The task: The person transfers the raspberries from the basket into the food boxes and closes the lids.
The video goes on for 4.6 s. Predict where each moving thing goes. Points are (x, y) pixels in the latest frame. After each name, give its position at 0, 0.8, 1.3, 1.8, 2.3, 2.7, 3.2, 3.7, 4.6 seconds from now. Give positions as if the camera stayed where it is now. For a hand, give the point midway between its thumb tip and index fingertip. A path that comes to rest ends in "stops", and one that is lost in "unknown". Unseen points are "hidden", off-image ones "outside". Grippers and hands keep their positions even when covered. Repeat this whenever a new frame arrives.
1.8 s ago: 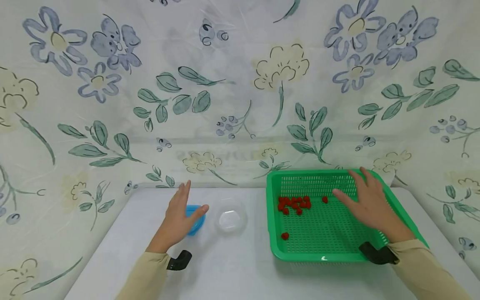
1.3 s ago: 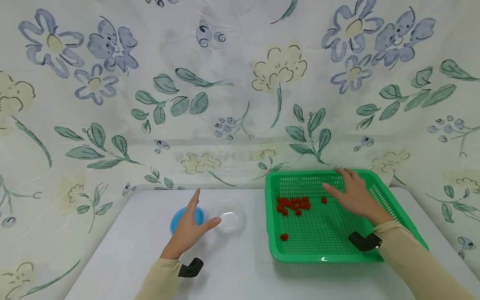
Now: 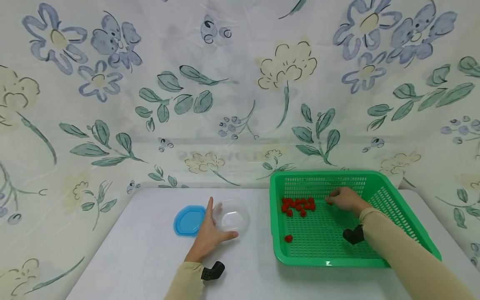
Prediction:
red raspberry: (329, 203) hidden hidden (324, 198) (318, 192) (310, 190) (295, 198) (273, 203) (236, 209)
right hand: (315, 196) (319, 206) (320, 205) (310, 197) (305, 193) (296, 190) (280, 196) (259, 205) (223, 210)

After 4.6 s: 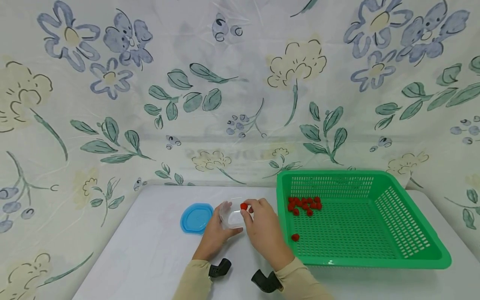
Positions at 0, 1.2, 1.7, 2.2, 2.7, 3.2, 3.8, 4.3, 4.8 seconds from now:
red raspberry: (244, 207) (241, 214) (244, 217) (246, 220) stops
right hand: (231, 208) (229, 212) (224, 210) (227, 204) (240, 196) (261, 185) (282, 178) (293, 179) (299, 187)

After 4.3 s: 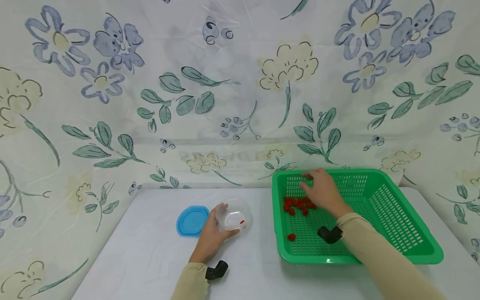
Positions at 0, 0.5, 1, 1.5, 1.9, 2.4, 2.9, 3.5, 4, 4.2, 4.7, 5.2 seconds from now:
red raspberry: (313, 206) (313, 206) (313, 206) (313, 206) (314, 206) (313, 206) (314, 200) (306, 190) (297, 191) (291, 193) (275, 198) (260, 203)
right hand: (287, 179) (294, 188) (297, 199) (301, 204) (302, 206) (301, 205) (300, 200) (291, 191) (282, 193) (276, 194) (262, 200) (248, 205)

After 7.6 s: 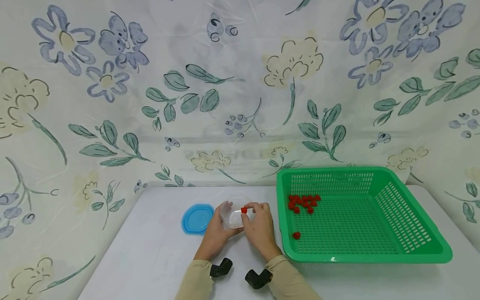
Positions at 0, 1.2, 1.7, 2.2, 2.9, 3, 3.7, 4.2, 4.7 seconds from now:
right hand: (232, 210) (227, 209) (219, 209) (226, 202) (250, 187) (254, 185) (285, 175) (298, 174) (302, 185)

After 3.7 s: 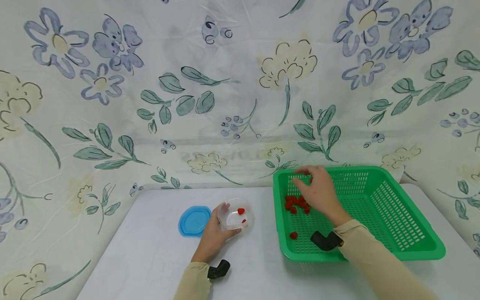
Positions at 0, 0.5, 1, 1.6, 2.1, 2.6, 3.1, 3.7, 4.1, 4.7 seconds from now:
red raspberry: (313, 198) (313, 198) (313, 198) (313, 198) (314, 199) (315, 198) (314, 190) (307, 185) (302, 187) (283, 201)
right hand: (282, 176) (294, 174) (298, 186) (299, 195) (299, 199) (302, 200) (300, 194) (293, 188) (287, 188) (270, 202)

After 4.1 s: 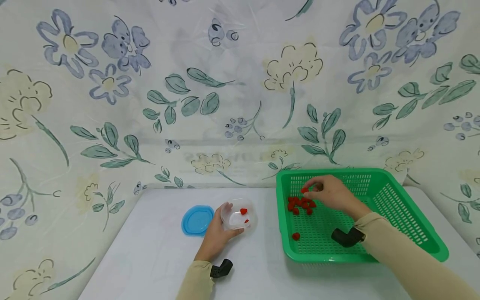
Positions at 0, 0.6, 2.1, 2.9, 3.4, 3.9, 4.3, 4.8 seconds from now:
red raspberry: (305, 190) (285, 203) (243, 212) (239, 215) (241, 214) (239, 222) (233, 213) (232, 212)
right hand: (289, 191) (272, 205) (232, 212) (228, 215) (230, 212) (229, 214) (226, 213) (222, 209)

